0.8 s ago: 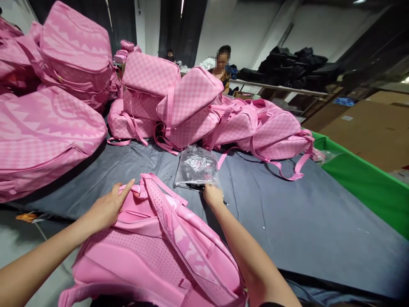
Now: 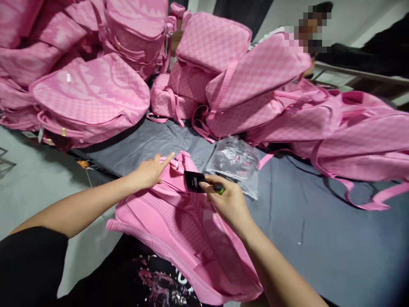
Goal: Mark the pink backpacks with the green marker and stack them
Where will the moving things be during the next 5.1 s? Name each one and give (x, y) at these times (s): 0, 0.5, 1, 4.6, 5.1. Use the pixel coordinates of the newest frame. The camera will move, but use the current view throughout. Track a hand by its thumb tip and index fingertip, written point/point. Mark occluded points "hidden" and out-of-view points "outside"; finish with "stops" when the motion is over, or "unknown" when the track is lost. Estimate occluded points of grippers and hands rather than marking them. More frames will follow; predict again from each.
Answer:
pink backpack: (189, 230) (179, 230) (179, 231) (400, 85) (400, 85)
pink backpack: (93, 98) (93, 98) (93, 98) (111, 85) (158, 188)
green marker: (219, 188) (186, 200) (188, 190) hidden (228, 214)
small black card: (194, 182) (166, 189) (169, 177) hidden hidden
left hand: (160, 180)/(173, 154) (164, 180)/(168, 166) (154, 177)/(153, 161) (103, 88)/(99, 92) (88, 166)/(100, 169)
right hand: (200, 182)/(197, 182) (180, 191)/(167, 190) (182, 184)/(174, 182) unknown

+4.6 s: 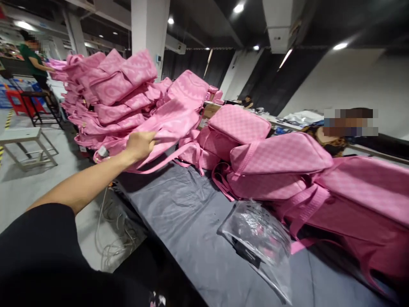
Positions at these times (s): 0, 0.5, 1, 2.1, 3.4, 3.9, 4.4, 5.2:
pink backpack: (157, 132) (165, 237) (166, 238) (194, 278) (188, 268) (200, 258) (194, 257) (193, 255)
green marker: hidden (244, 302) (217, 281) outside (264, 286) hidden hidden (278, 275)
left hand: (156, 140)/(151, 141) (122, 190)/(127, 195) (169, 261)/(175, 239) (229, 286)/(228, 265) (223, 258)/(218, 253) (217, 228)/(221, 212) (214, 220)/(207, 201) (214, 246)/(224, 234)

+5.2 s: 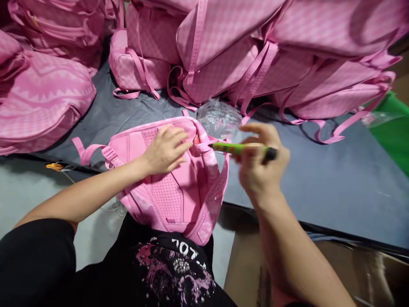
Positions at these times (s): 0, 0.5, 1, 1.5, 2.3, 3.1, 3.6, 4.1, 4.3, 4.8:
pink backpack: (169, 179) (167, 174) (163, 171) (162, 167) (165, 174) (179, 195) (208, 228) (212, 215) (215, 210) (206, 201)
green marker: (242, 150) (229, 182) (220, 178) (223, 176) (220, 173) (237, 196) (242, 227) (236, 217) (242, 208) (236, 191)
left hand: (185, 160)/(190, 145) (197, 179)/(191, 173) (196, 172)/(191, 172) (196, 172)/(191, 172) (196, 174)/(191, 171) (200, 178)/(192, 169) (213, 184)/(208, 183) (211, 161)/(246, 142) (207, 173)/(249, 153) (218, 161)/(243, 144)
right hand: (242, 142)/(228, 132) (213, 173)/(214, 177) (203, 173)/(208, 174) (205, 171)/(210, 172) (204, 169)/(208, 172) (217, 185)/(221, 170) (221, 207)/(229, 199) (220, 212)/(218, 197) (228, 201)/(237, 187) (225, 190)/(220, 179)

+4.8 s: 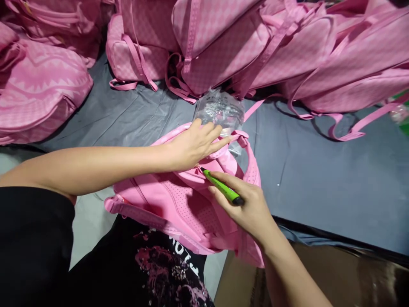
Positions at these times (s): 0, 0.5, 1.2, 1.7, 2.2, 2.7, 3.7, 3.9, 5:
pink backpack: (192, 196) (192, 189) (191, 191) (191, 191) (194, 202) (185, 208) (180, 198) (181, 197) (187, 200)
green marker: (222, 187) (221, 181) (217, 176) (210, 173) (207, 186) (188, 185) (182, 174) (173, 175) (155, 175)
left hand: (207, 154)/(235, 136) (202, 152)/(227, 131) (200, 152)/(227, 128) (198, 151)/(224, 129) (196, 155)/(216, 133) (167, 162)/(180, 136) (166, 160)/(179, 131) (149, 168)/(175, 133) (136, 162)/(156, 126)
right hand: (210, 185)/(207, 173) (213, 179)/(204, 170) (208, 174)/(200, 167) (206, 174)/(197, 167) (202, 186)/(194, 176) (179, 184)/(172, 178) (175, 174)/(172, 171) (165, 174)/(162, 171) (148, 175)/(145, 169)

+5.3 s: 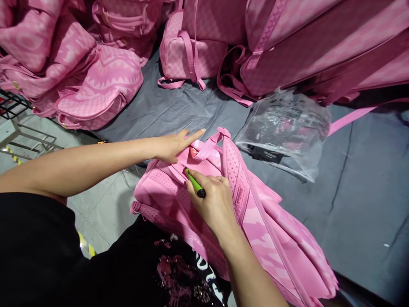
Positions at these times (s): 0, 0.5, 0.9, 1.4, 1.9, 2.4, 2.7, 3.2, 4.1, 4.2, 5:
pink backpack: (230, 217) (233, 215) (234, 214) (240, 216) (245, 218) (243, 216) (242, 214) (236, 211) (216, 205) (211, 205) (210, 204)
green marker: (195, 183) (189, 178) (184, 176) (190, 177) (192, 175) (189, 176) (191, 177) (193, 177) (187, 173) (183, 171) (259, 166)
left hand: (175, 160)/(205, 128) (177, 159)/(205, 130) (177, 157)/(206, 131) (174, 162)/(203, 129) (174, 160)/(202, 128) (175, 159)/(204, 132) (175, 158)/(203, 132) (172, 157)/(202, 133) (177, 158)/(200, 133) (175, 158)/(198, 133) (173, 156)/(196, 136)
right hand: (188, 182)/(187, 172) (181, 177)/(178, 167) (180, 176)/(176, 168) (184, 175)/(179, 168) (187, 173)/(181, 168) (183, 177)/(179, 166) (183, 175)/(177, 167) (182, 175)/(179, 167) (177, 173)/(172, 165) (176, 171)/(172, 164) (263, 164)/(269, 158)

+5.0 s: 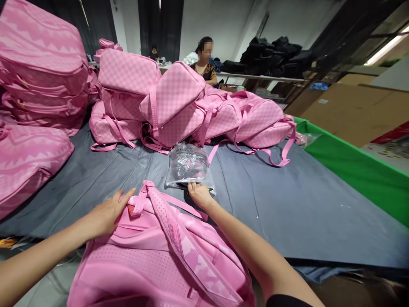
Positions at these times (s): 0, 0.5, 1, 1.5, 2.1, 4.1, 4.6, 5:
pink backpack: (160, 256) (147, 271) outside outside outside (234, 96) stops
pink backpack: (31, 166) (31, 166) (31, 166) (31, 166) (31, 166) (31, 166) outside outside
green marker: (175, 204) (204, 188) (133, 230) (158, 227) (140, 216) hidden hidden hidden
small black card: (190, 186) (187, 187) (125, 232) (120, 236) hidden hidden hidden hidden
left hand: (113, 220)/(132, 192) (114, 223)/(136, 191) (107, 224)/(111, 200) (93, 218)/(106, 207) (89, 224)/(103, 208) (167, 138)/(163, 126) (30, 191)/outside outside
right hand: (187, 195)/(189, 189) (187, 187)/(187, 185) (135, 229)/(131, 231) (127, 234)/(128, 234) (104, 238)/(105, 235) unknown

